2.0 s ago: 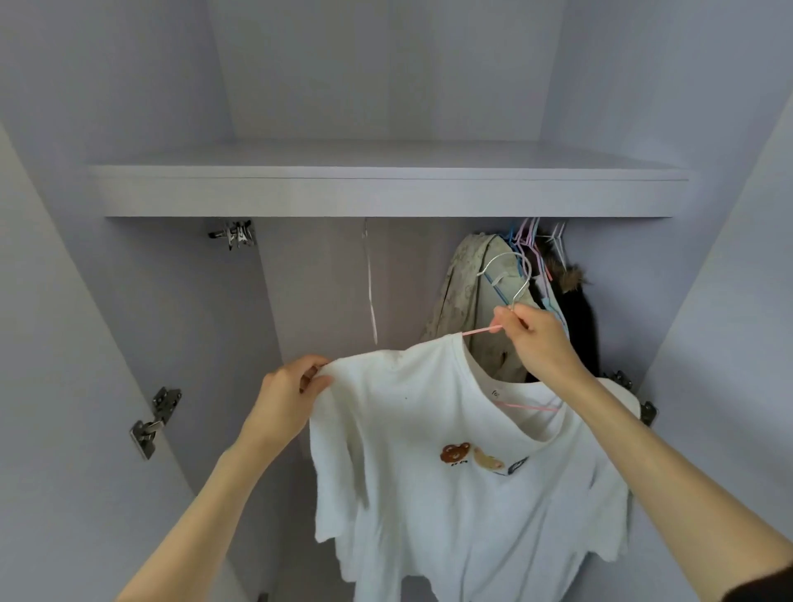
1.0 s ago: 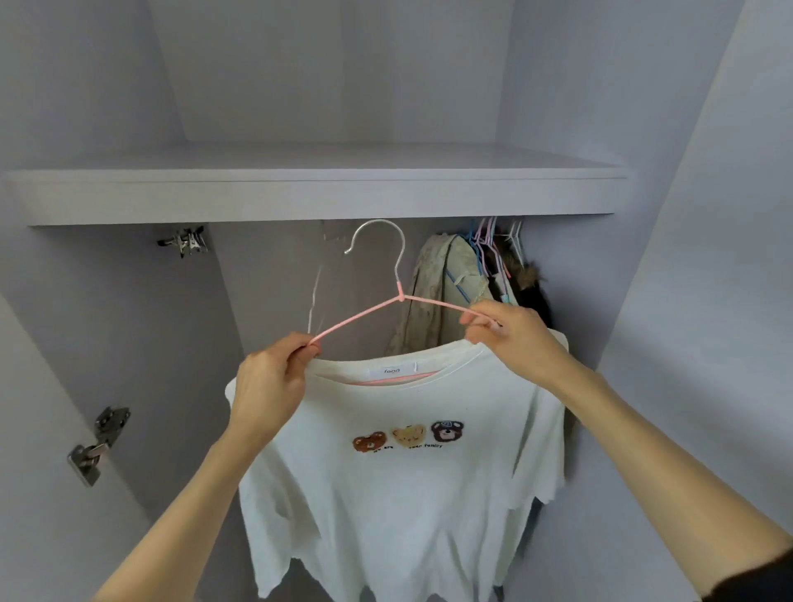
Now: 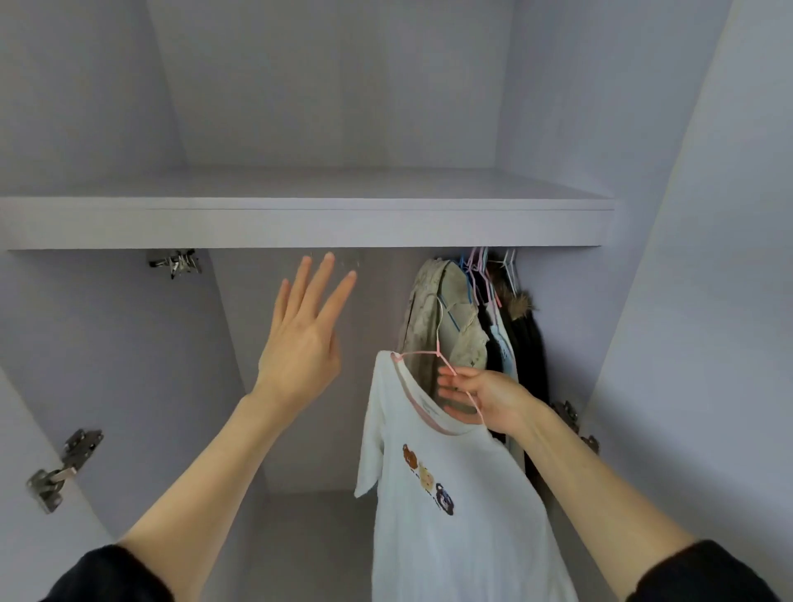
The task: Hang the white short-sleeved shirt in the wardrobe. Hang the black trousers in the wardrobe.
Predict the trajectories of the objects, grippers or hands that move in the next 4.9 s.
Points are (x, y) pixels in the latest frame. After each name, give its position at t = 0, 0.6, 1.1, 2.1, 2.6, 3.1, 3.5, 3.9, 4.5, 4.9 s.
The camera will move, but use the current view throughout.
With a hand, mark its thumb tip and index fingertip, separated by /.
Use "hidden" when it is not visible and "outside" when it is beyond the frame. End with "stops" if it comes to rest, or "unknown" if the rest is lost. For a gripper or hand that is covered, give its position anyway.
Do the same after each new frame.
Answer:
white short-sleeved shirt with bears: (452, 503) (422, 394) (429, 382) (432, 405) (432, 405) hidden hidden hidden hidden hidden
pink hanger: (437, 370) (441, 292) (444, 281) (447, 277) (447, 277) hidden hidden hidden hidden hidden
left hand: (315, 327)/(344, 272) (322, 274)/(348, 223) (320, 274)/(350, 221) (289, 373)/(301, 338) outside unknown
right hand: (448, 386)/(436, 374) (440, 298)/(434, 292) (443, 278)/(439, 275) (428, 344)/(429, 330) outside unknown

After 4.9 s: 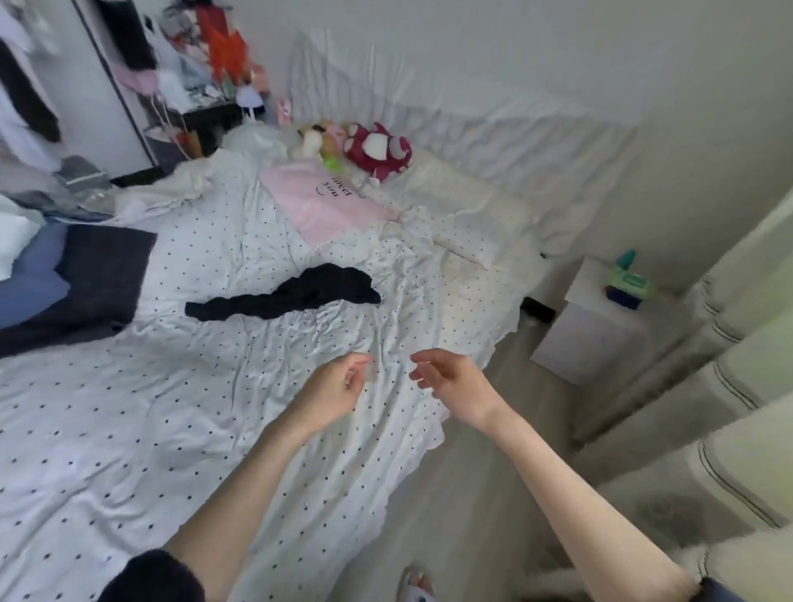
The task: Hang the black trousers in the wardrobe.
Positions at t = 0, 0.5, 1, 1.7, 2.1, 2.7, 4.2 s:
black trousers: (295, 293) (295, 293) (303, 285) (321, 314) (327, 339) (320, 313) outside
left hand: (363, 371)/(373, 356) (330, 312)/(332, 307) (307, 288)/(289, 270) (360, 352)/(362, 356) (305, 363)/(286, 368) (300, 349)/(294, 354) unknown
right hand: (421, 363)/(408, 357) (384, 274)/(378, 280) (345, 268)/(340, 261) (390, 297)/(395, 301) (343, 307)/(340, 313) (319, 309)/(312, 316) outside

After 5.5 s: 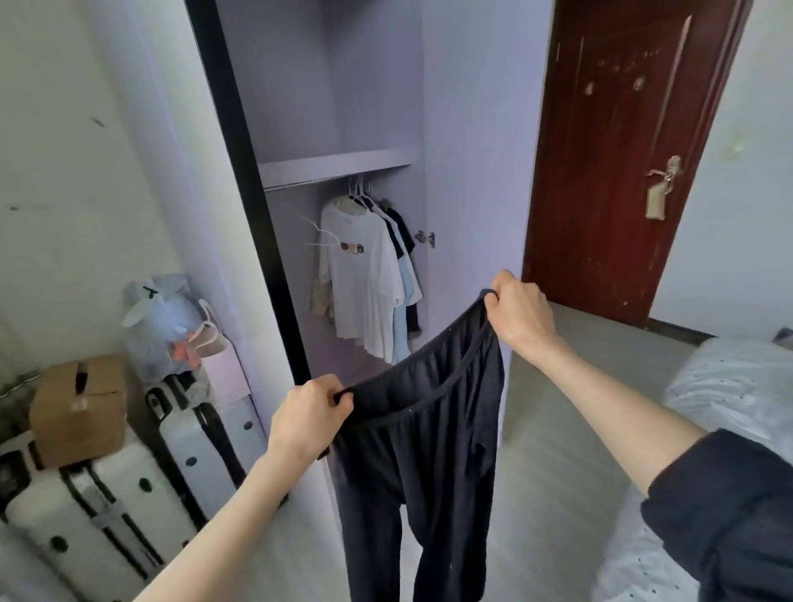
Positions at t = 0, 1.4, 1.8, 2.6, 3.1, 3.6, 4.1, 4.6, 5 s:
black trousers: (421, 453) (404, 302) (355, 280) (323, 261) (321, 278) (328, 291) (333, 282) (339, 268) (339, 261)
white hanger: (321, 233) (321, 233) (321, 233) (303, 229) (319, 230) (352, 258) (353, 256) (341, 245) (342, 238)
left hand: (344, 388)/(338, 405) (337, 264)/(333, 266) (313, 238)/(319, 241) (286, 232)/(293, 232) (280, 245)/(287, 245) (282, 258)/(286, 264) (300, 254)/(306, 258) (327, 237)/(324, 241) (326, 230)/(324, 232)
right hand: (502, 287)/(501, 294) (424, 264)/(421, 266) (375, 256)/(378, 259) (310, 228)/(304, 230) (332, 240)/(343, 244) (347, 241)/(356, 249) (347, 236)/(357, 247) (337, 224)/(344, 240) (337, 223)/(340, 231)

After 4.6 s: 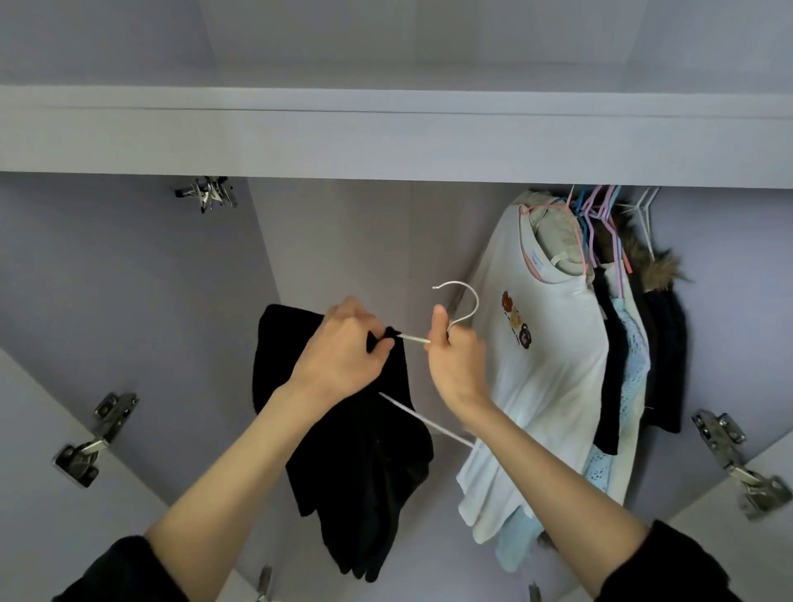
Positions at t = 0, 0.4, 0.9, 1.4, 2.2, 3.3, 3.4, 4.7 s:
black trousers: (353, 447) (366, 427) (350, 420) (365, 462) (381, 442) (409, 455) (406, 464) (399, 465)
white hanger: (421, 366) (429, 353) (396, 298) (350, 345) (387, 345) (442, 356) (443, 349) (423, 352)
left hand: (387, 334)/(382, 337) (389, 318)/(392, 314) (347, 285)/(358, 280) (297, 336)/(309, 331) (344, 330)/(352, 331) (251, 356)/(258, 351) (255, 366)/(264, 364) (306, 363)/(308, 370)
right hand: (441, 304)/(438, 354) (436, 308)/(441, 326) (421, 440)/(424, 417) (469, 389)/(470, 385) (388, 324)/(386, 327) (447, 328)/(448, 350) (449, 320)/(448, 342) (422, 322)/(426, 346)

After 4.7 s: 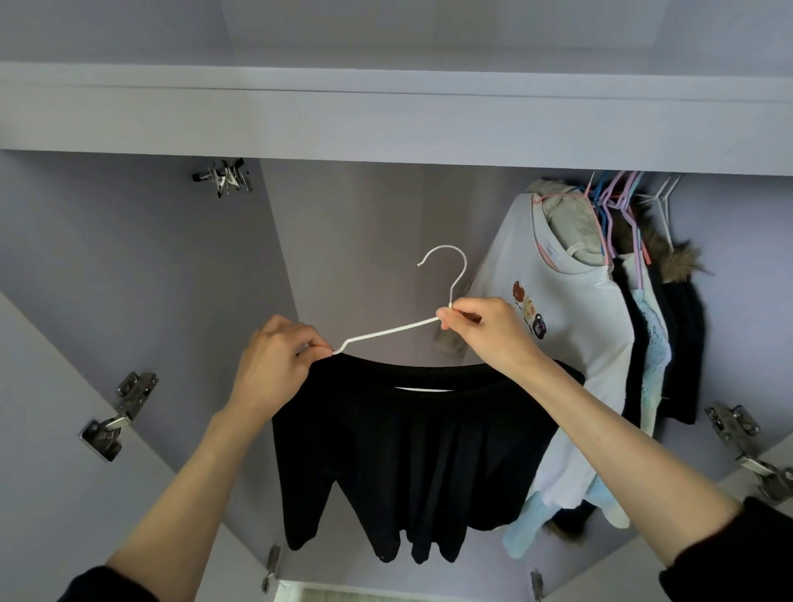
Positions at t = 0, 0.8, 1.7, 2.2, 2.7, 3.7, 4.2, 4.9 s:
black trousers: (415, 447) (422, 452) (445, 444) (518, 389) (526, 353) (534, 368) (534, 368) hidden
white hanger: (440, 338) (431, 347) (461, 327) (540, 258) (558, 224) (573, 226) (573, 226) hidden
left hand: (323, 346)/(325, 354) (335, 364)/(339, 373) (386, 332)/(400, 307) (427, 235)/(493, 152) (420, 227)/(486, 141) (460, 299)/(502, 232) outside unknown
right hand: (439, 308)/(442, 332) (430, 316)/(435, 340) (507, 343)/(498, 346) (553, 278)/(543, 268) (556, 222)/(551, 215) (623, 276)/(617, 262) outside unknown

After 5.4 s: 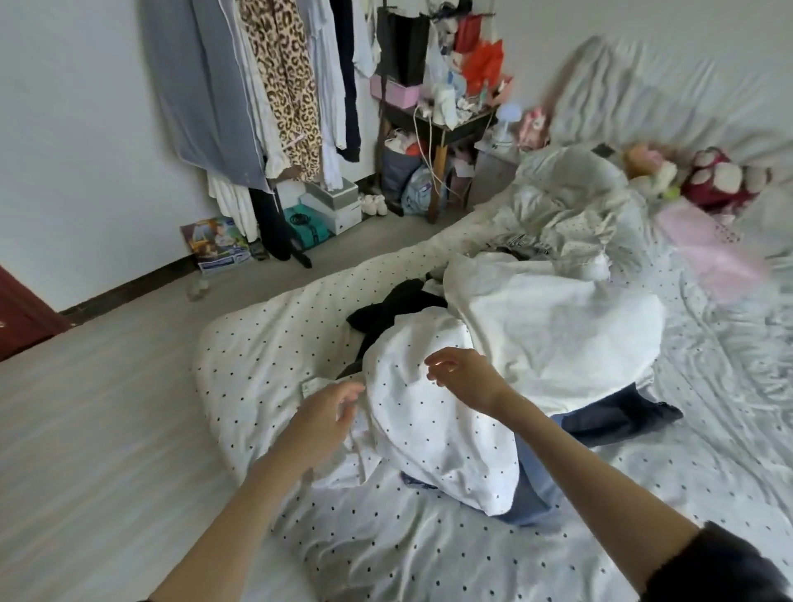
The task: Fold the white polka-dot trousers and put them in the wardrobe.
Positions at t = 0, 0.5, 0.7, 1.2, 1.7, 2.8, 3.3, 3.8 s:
white polka-dot trousers: (428, 416) (428, 416) (436, 409) (414, 424) (411, 416) (425, 382) (444, 364) (471, 403)
left hand: (352, 401)/(364, 384) (433, 339)/(428, 303) (436, 344)/(433, 344) (389, 367)/(408, 367) (404, 338)/(389, 333) (434, 282)/(436, 273) (493, 251)/(505, 242) (572, 323)/(606, 321)
right hand: (432, 368)/(421, 367) (455, 332)/(458, 312) (459, 332)/(461, 320) (437, 372)/(439, 349) (441, 350)/(443, 339) (448, 292)/(460, 271) (488, 275)/(500, 279) (594, 368)/(584, 369)

